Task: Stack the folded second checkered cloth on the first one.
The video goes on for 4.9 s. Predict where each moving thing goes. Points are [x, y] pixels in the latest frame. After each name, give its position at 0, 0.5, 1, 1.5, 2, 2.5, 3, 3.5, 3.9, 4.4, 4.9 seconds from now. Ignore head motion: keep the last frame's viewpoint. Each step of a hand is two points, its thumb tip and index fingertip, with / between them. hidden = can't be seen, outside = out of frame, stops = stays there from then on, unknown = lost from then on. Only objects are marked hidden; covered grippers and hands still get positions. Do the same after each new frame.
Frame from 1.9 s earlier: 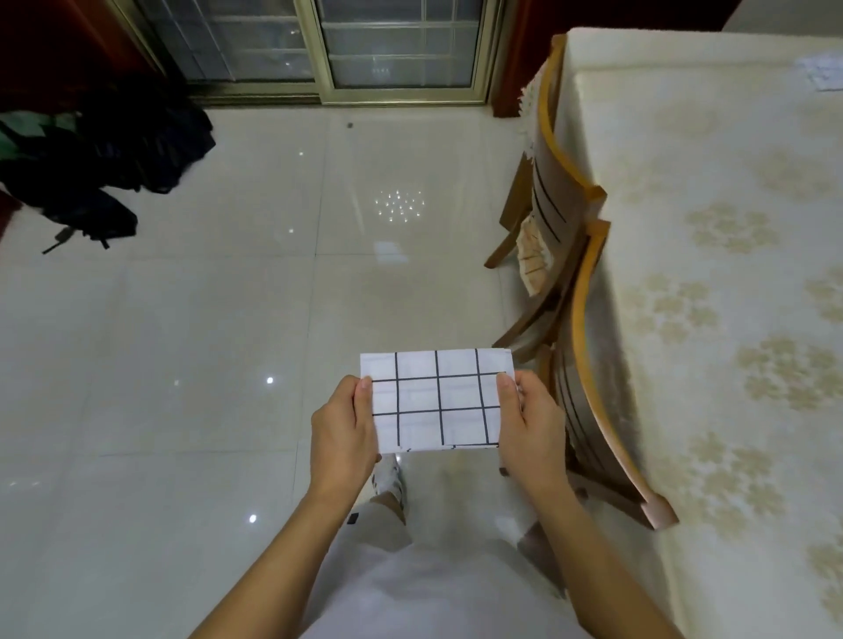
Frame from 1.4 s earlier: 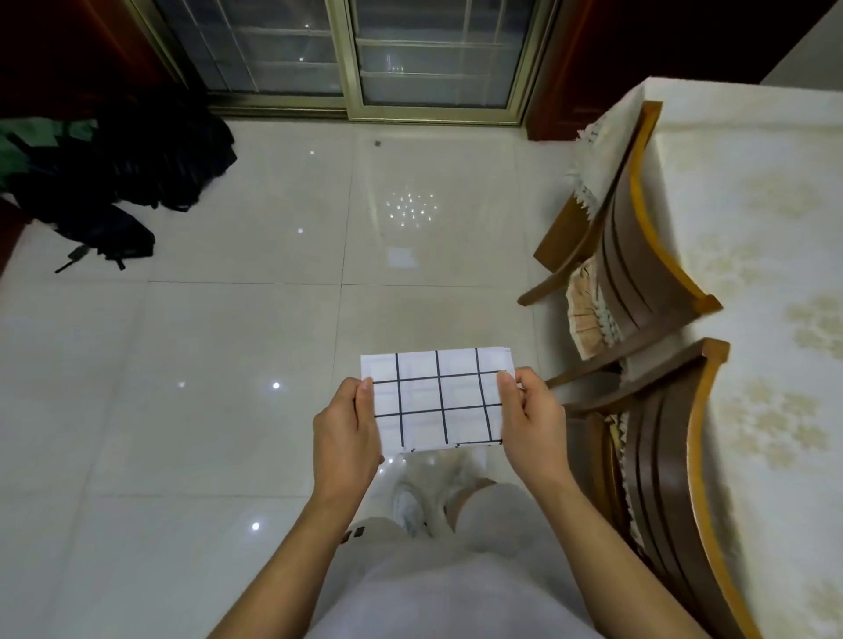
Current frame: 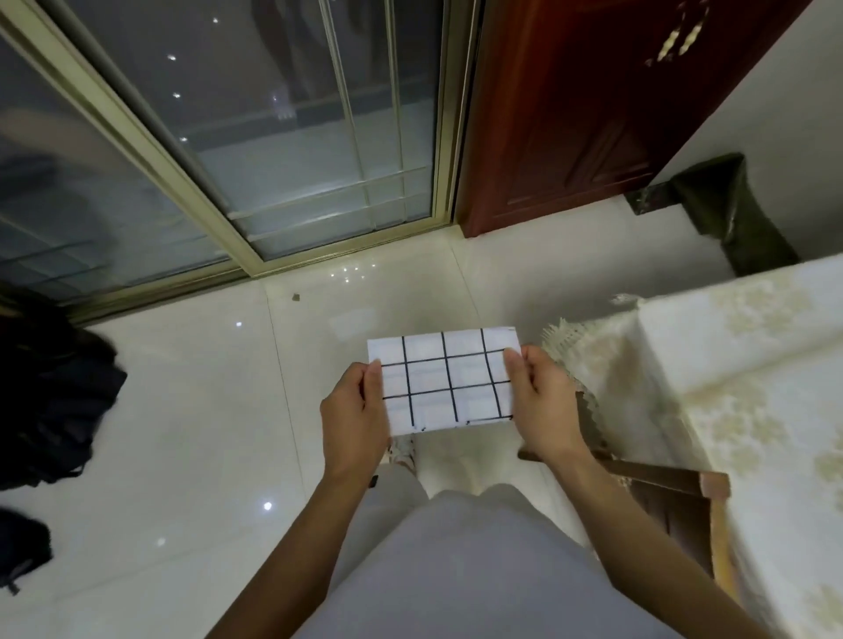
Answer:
white checkered cloth: [447, 381] [450, 247] [577, 144] [709, 142] [841, 106] outside outside outside outside outside outside
left hand: [372, 362]/[381, 398] [393, 196]/[394, 221] [551, 79]/[552, 91] [712, 71]/[703, 82] outside outside outside outside outside outside outside
right hand: [511, 352]/[510, 379] [513, 226]/[504, 246] [643, 132]/[630, 141] [782, 142]/[761, 159] outside outside outside outside outside outside outside

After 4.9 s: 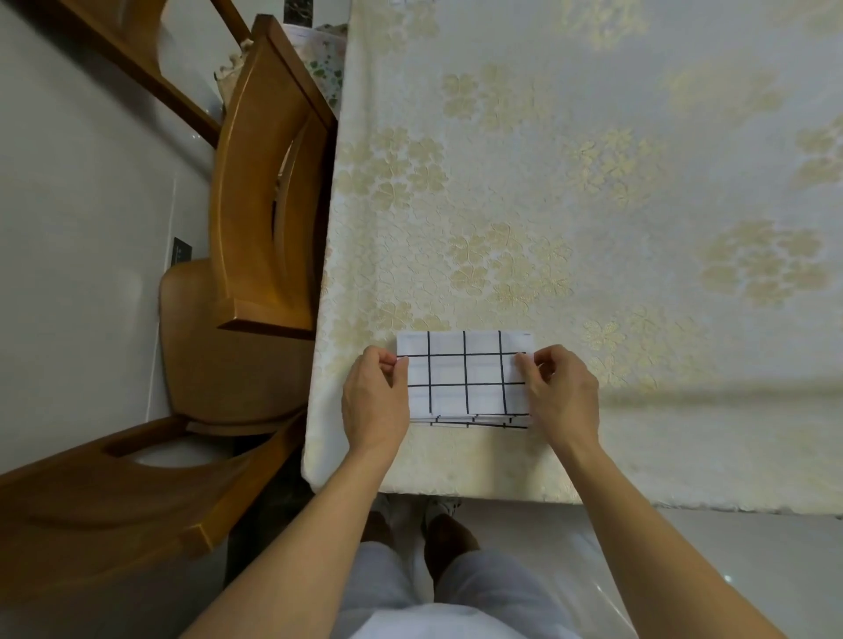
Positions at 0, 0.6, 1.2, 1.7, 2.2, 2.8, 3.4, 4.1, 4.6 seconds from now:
left hand: [400, 359]/[396, 366] [378, 343]/[371, 334] [404, 374]/[413, 321] [387, 449]/[403, 391] [473, 568]/[507, 508] outside outside outside outside
right hand: [526, 355]/[530, 366] [565, 352]/[568, 346] [524, 398]/[560, 337] [484, 495]/[534, 435] outside/[632, 627] outside outside outside outside

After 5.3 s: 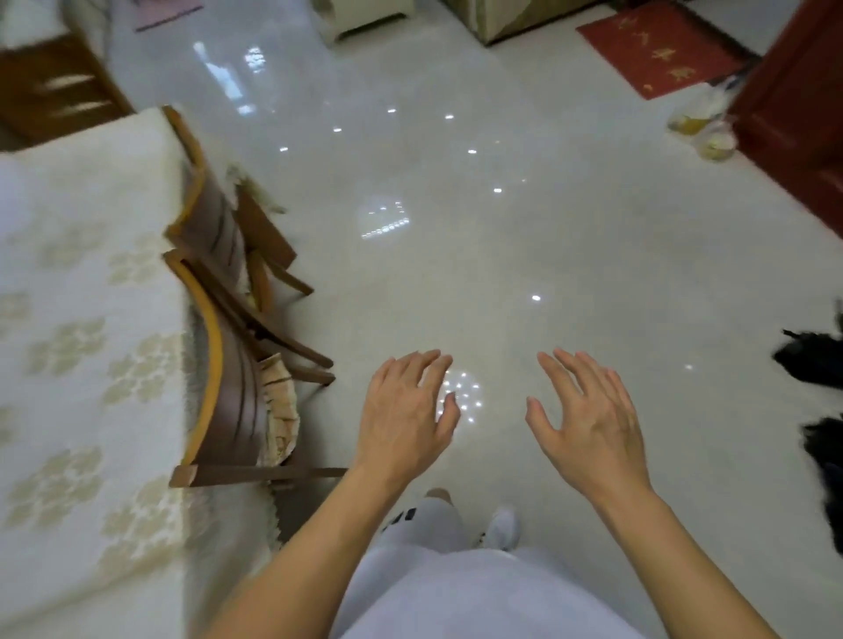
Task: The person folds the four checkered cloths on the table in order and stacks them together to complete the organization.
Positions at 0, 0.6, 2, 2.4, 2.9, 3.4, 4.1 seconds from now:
left hand: [448, 392]/[440, 360] [334, 274]/[323, 256] [226, 69]/[209, 69] [193, 58]/[180, 62] [117, 34]/[108, 45] [80, 18]/[69, 28] outside/[24, 5]
right hand: [538, 402]/[549, 364] [395, 261]/[393, 235] [251, 48]/[239, 42] [214, 38]/[207, 41] [141, 21]/[133, 22] [92, 1]/[86, 10] outside

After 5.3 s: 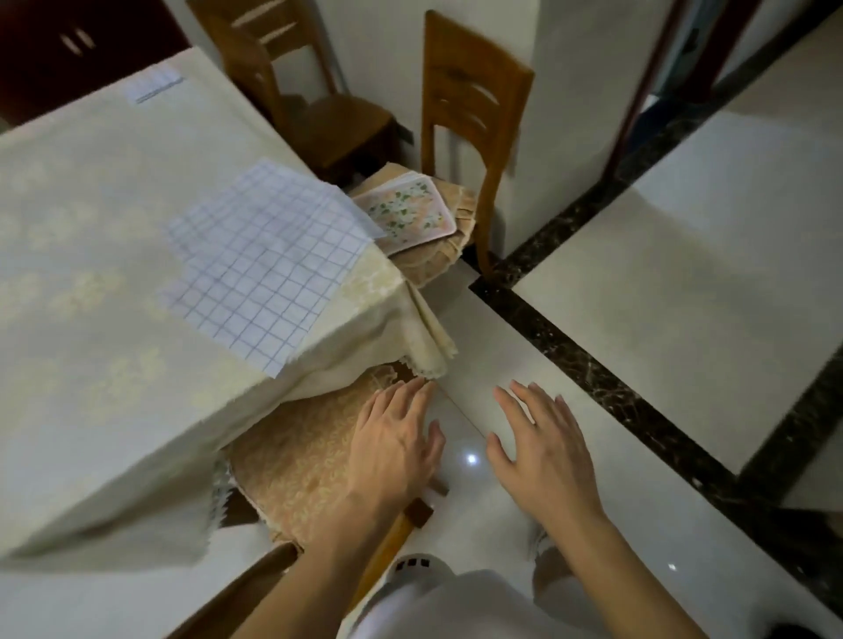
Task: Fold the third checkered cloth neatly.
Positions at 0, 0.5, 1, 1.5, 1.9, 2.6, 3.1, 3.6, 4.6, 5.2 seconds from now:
white checkered cloth: [274, 279] [274, 279] [274, 279] [274, 279] [274, 279] [290, 268] [287, 267] [281, 287] [286, 301] [273, 286]
left hand: [436, 421]/[426, 384] [479, 347]/[453, 324] [384, 307]/[362, 302] [303, 278]/[289, 279] [309, 298]/[289, 286] [322, 299]/[309, 290] [305, 309]/[296, 296] [281, 346]/[275, 328] [293, 353]/[283, 350] [192, 308]/[189, 302]
right hand: [492, 437]/[501, 396] [536, 336]/[521, 309] [419, 283]/[406, 271] [333, 245]/[324, 238] [341, 250]/[328, 249] [354, 271]/[336, 268] [356, 258]/[328, 254] [383, 240]/[334, 242] [394, 237]/[357, 247] [286, 202]/[271, 204]

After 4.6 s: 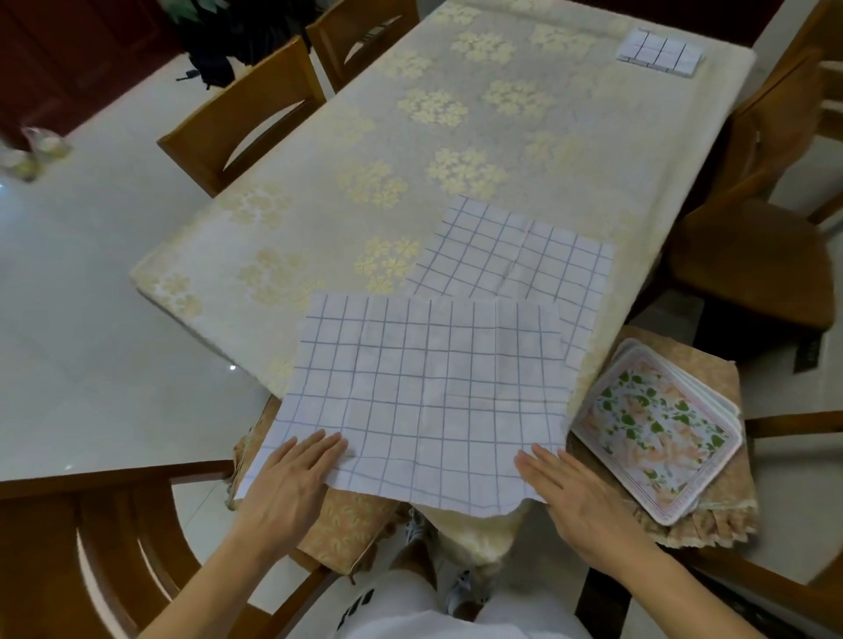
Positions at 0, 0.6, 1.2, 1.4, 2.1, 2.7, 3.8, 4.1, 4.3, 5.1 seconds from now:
white checkered cloth: [421, 393] [437, 360] [442, 359] [431, 347] stops
left hand: [322, 484]/[337, 451] [350, 323]/[364, 307] [368, 289]/[374, 277] [365, 309]/[370, 292] [361, 342]/[353, 309] [379, 347]/[372, 310] [394, 343]/[384, 306] [376, 332]/[364, 299] stops
right hand: [568, 517]/[523, 468] [539, 344]/[530, 321] [529, 308]/[532, 296] [507, 320]/[510, 305] [504, 332]/[528, 301] [473, 364]/[498, 327] [462, 335]/[493, 303] [470, 330]/[500, 297] [470, 327]/[499, 295] [476, 330]/[509, 294]

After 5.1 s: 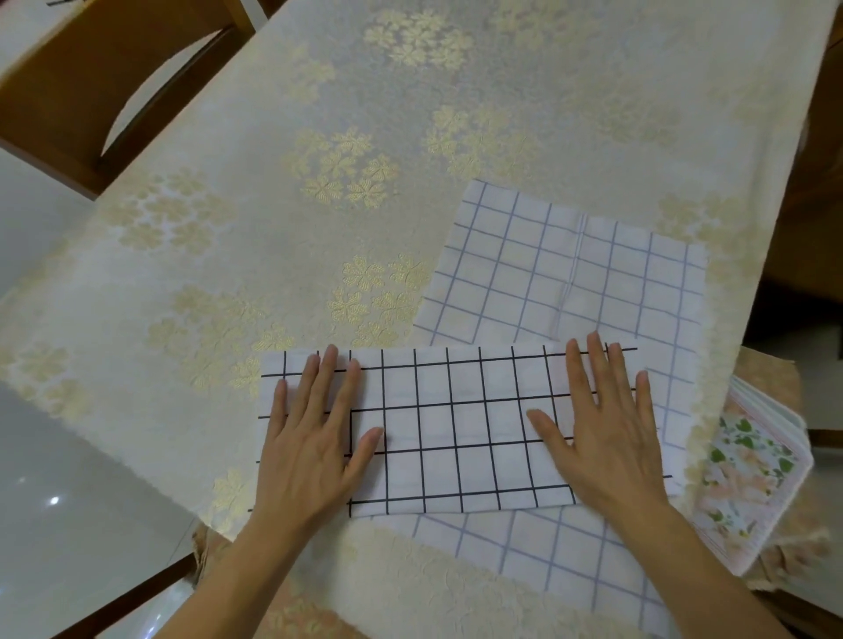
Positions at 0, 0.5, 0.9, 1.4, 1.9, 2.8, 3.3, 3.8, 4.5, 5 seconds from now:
white checkered cloth: [453, 428] [455, 432] [463, 436] [470, 431] [513, 448] [536, 435] [542, 428] [543, 418] [610, 404] [550, 414]
left hand: [374, 428]/[349, 367] [361, 432]/[335, 372] [391, 433]/[370, 367] [606, 431]/[642, 406] [639, 423]/[656, 412] [629, 414]/[666, 406] [643, 401]/[664, 392] [643, 374]/[668, 379] [712, 340]/[743, 340] [589, 348]/[613, 350]
right hand: [537, 411]/[578, 346] [560, 430]/[599, 372] [581, 430]/[624, 373] [643, 479]/[670, 441] [651, 460]/[665, 437] [679, 431]/[675, 429] [673, 424]/[682, 415] [663, 408]/[671, 414] [770, 375]/[752, 366] [627, 437]/[617, 382]

